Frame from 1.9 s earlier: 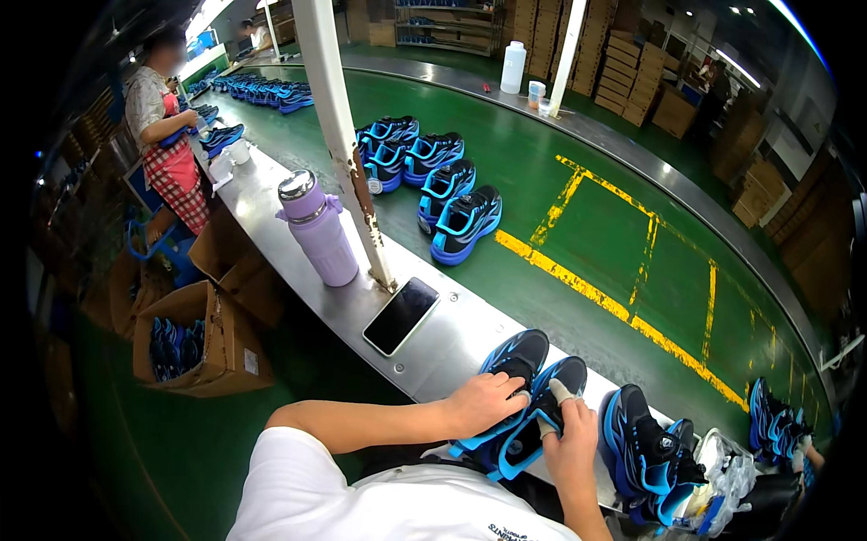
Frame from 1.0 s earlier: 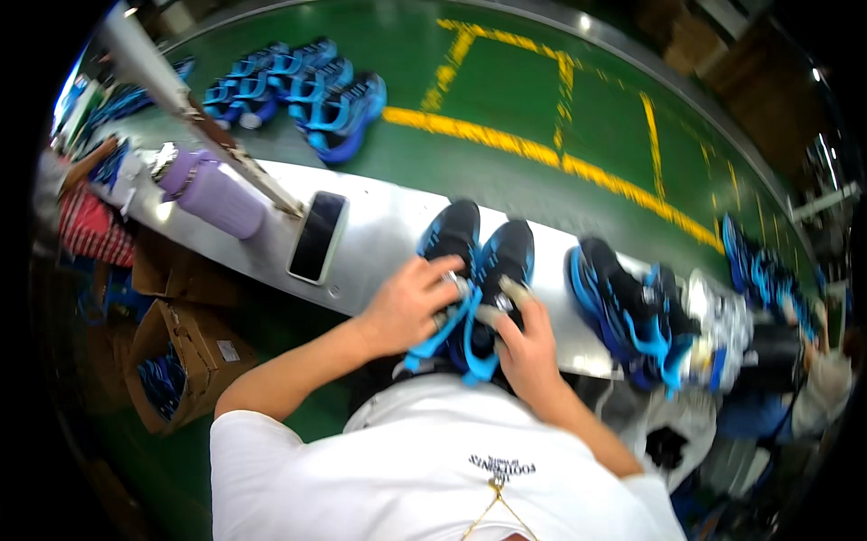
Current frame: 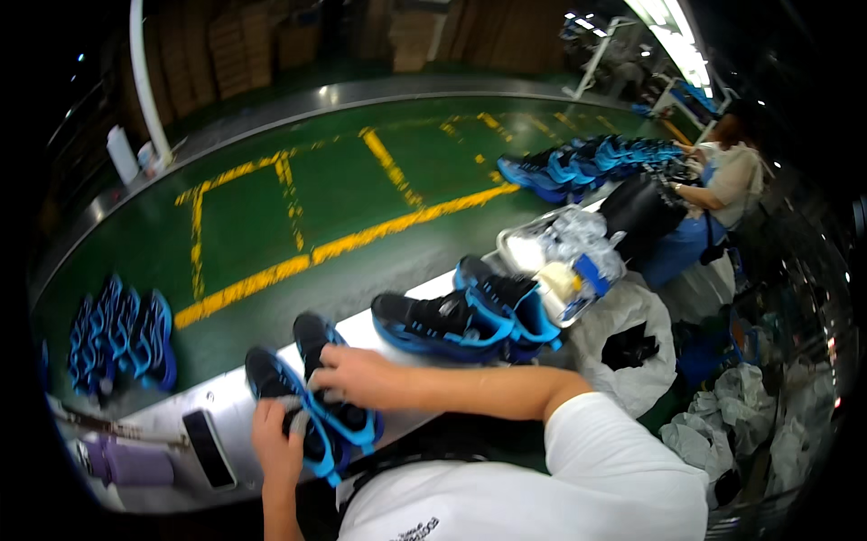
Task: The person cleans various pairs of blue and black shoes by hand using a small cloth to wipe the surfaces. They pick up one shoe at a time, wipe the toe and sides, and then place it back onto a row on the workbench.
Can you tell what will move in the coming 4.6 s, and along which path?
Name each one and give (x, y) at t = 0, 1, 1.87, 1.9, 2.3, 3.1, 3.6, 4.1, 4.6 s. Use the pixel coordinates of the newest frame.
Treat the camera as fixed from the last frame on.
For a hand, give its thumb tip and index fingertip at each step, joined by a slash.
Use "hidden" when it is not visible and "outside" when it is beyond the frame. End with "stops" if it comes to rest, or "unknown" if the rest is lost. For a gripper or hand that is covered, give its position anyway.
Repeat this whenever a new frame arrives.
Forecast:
black and blue sneaker: (335, 380) (351, 377) (345, 376) (343, 376) (345, 373) (350, 366) stops
left hand: (303, 419)/(294, 409) (311, 419)/(294, 401) (316, 418)/(298, 402) (314, 415)/(297, 400) (356, 404)/(364, 391) (366, 389)/(374, 381) (369, 388)/(376, 381) (367, 386)/(376, 380) (317, 395)/(311, 385)
right hand: (334, 399)/(320, 386) (325, 391)/(299, 378) (343, 380)/(308, 368) (343, 380)/(306, 370) (341, 379)/(304, 363) (349, 379)/(309, 365) (351, 375)/(314, 363) (344, 375)/(312, 367) (364, 332)/(349, 307)

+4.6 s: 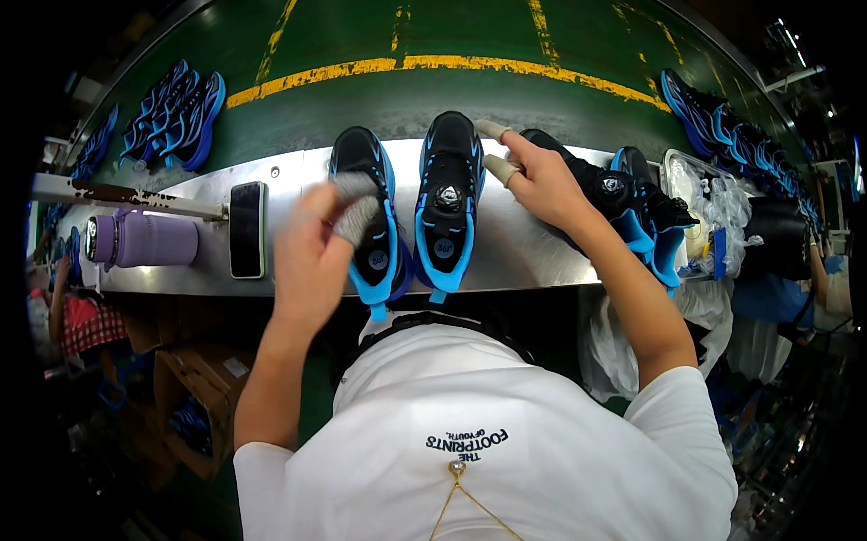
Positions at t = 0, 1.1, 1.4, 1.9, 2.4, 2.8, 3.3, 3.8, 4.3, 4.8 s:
black and blue sneaker: (370, 211) (366, 216) (364, 217) (359, 218) (356, 219) (353, 219) (347, 222) (356, 217) (257, 89) (241, 87)
black and blue sneaker: (448, 200) (441, 202) (440, 203) (438, 202) (437, 202) (435, 202) (433, 205) (430, 204) (308, 76) (293, 69)
black and blue sneaker: (592, 192) (592, 192) (592, 192) (592, 192) (592, 192) (592, 192) (592, 192) (592, 192) (592, 192) (572, 190)
left hand: (384, 219)/(381, 202) (374, 220)/(370, 180) (375, 220)/(371, 180) (373, 231)/(373, 190) (367, 239)/(370, 188) (366, 231)/(372, 193) (360, 237)/(368, 202) (422, 298)/(434, 257) (298, 80)/(296, 51) (587, 263)/(596, 231)
right hand: (482, 161)/(475, 123) (481, 198)/(462, 177) (475, 198)/(456, 179) (473, 199)/(455, 180) (473, 200)/(454, 181) (471, 200)/(453, 179) (461, 194)/(443, 176) (445, 193)/(426, 174) (656, 194)/(651, 163) (654, 227)/(660, 219)

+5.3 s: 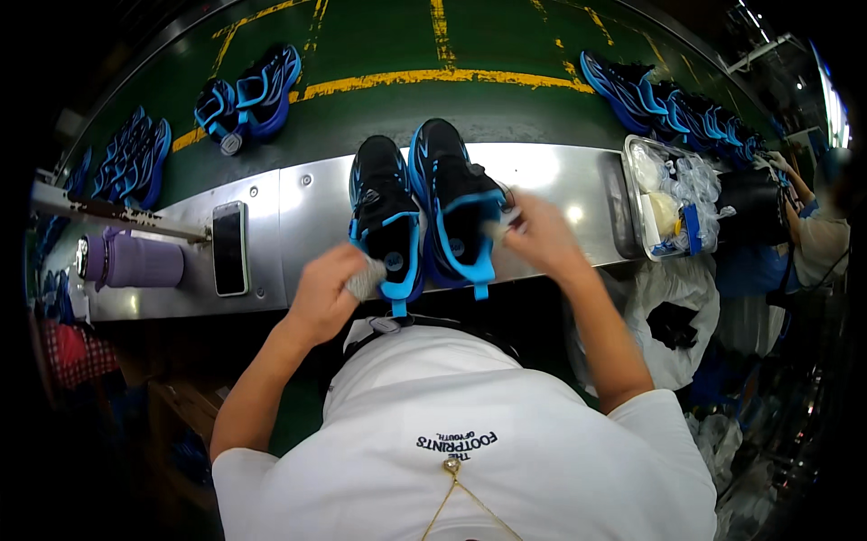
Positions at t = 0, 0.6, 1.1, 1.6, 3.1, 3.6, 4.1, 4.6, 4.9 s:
black and blue sneaker: (386, 216) (393, 216) (399, 217) (385, 218) (400, 213) (404, 213) (407, 209) (412, 213) (417, 209)
black and blue sneaker: (454, 200) (452, 206) (460, 208) (462, 207) (480, 206) (489, 205) (488, 205) (502, 203) (501, 200)
left hand: (374, 280)/(371, 264) (387, 224)/(403, 195) (399, 228)/(414, 209) (401, 257)/(407, 212) (416, 229)/(418, 208) (420, 225)/(416, 203) (424, 227)/(427, 203) (435, 227)/(430, 198) (439, 217)/(444, 200)
right hand: (491, 231)/(495, 192) (465, 192)/(452, 163) (477, 209)/(451, 183) (434, 246)/(435, 191) (465, 213)/(462, 195) (474, 209)/(451, 187) (468, 206)/(444, 177) (481, 206)/(455, 184) (482, 200)/(456, 173)

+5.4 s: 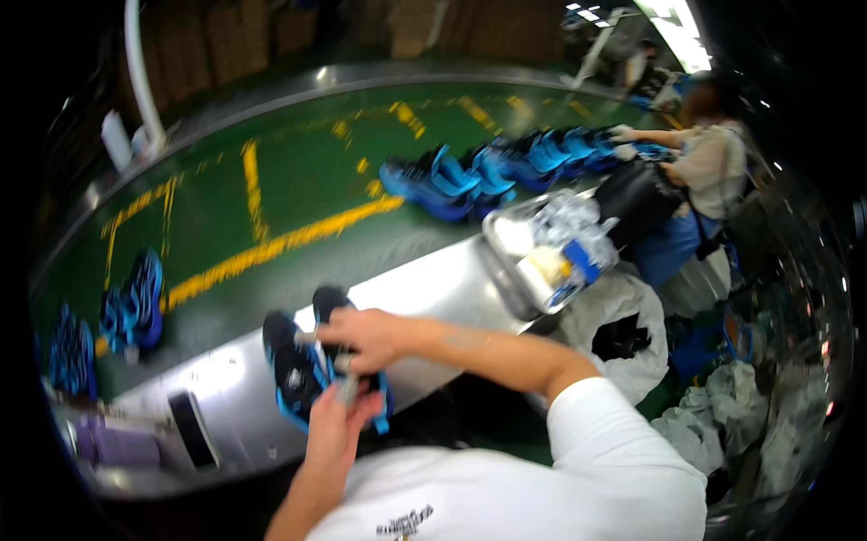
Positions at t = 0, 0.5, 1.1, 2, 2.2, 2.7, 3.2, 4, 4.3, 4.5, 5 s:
black and blue sneaker: (294, 371) (294, 371) (294, 371) (313, 374) stops
black and blue sneaker: (351, 352) (331, 357) (337, 355) (351, 352) (351, 350) (361, 344) (367, 343) (376, 338) (385, 338) (386, 340) (395, 333)
left hand: (349, 384)/(361, 376) (349, 388)/(357, 374) (355, 386)/(363, 372) (315, 386)/(311, 370) (355, 390)/(364, 381) (380, 372)/(388, 371) (389, 365)/(399, 362) (400, 366)/(411, 364) (377, 341)/(362, 337) (390, 340)/(373, 333) (393, 346)/(388, 318)
right hand: (347, 365)/(308, 344) (337, 371)/(291, 349) (329, 367)/(304, 349) (345, 362)/(321, 335) (357, 315)/(337, 289) (353, 311)/(327, 297) (373, 348)/(330, 337) (373, 338)/(347, 304) (394, 358)/(367, 302) (389, 364)/(369, 312) (405, 362)/(383, 311)

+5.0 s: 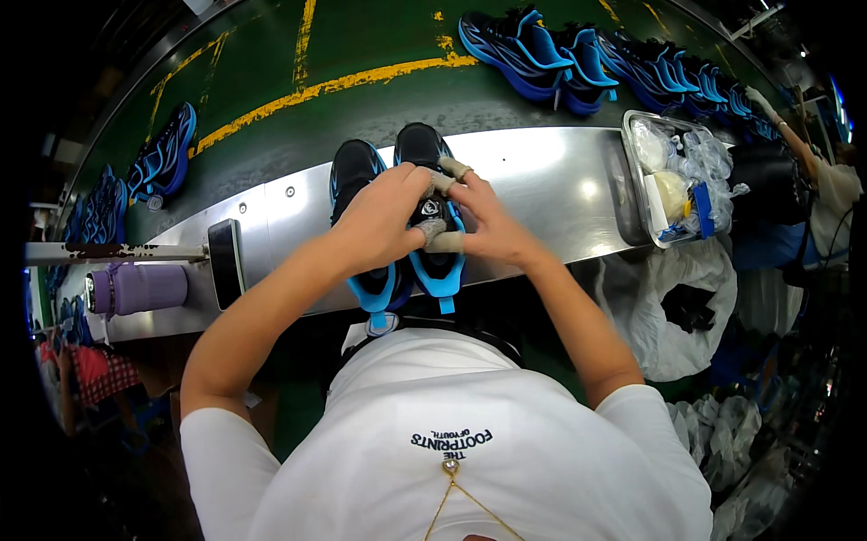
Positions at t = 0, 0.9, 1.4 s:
black and blue sneaker: (431, 208) (444, 202) (451, 198)
left hand: (421, 223)/(426, 188) (453, 248)/(464, 234) (462, 250)/(473, 235)
right hand: (432, 245)/(427, 177) (448, 219)/(431, 191) (458, 214)/(450, 187)

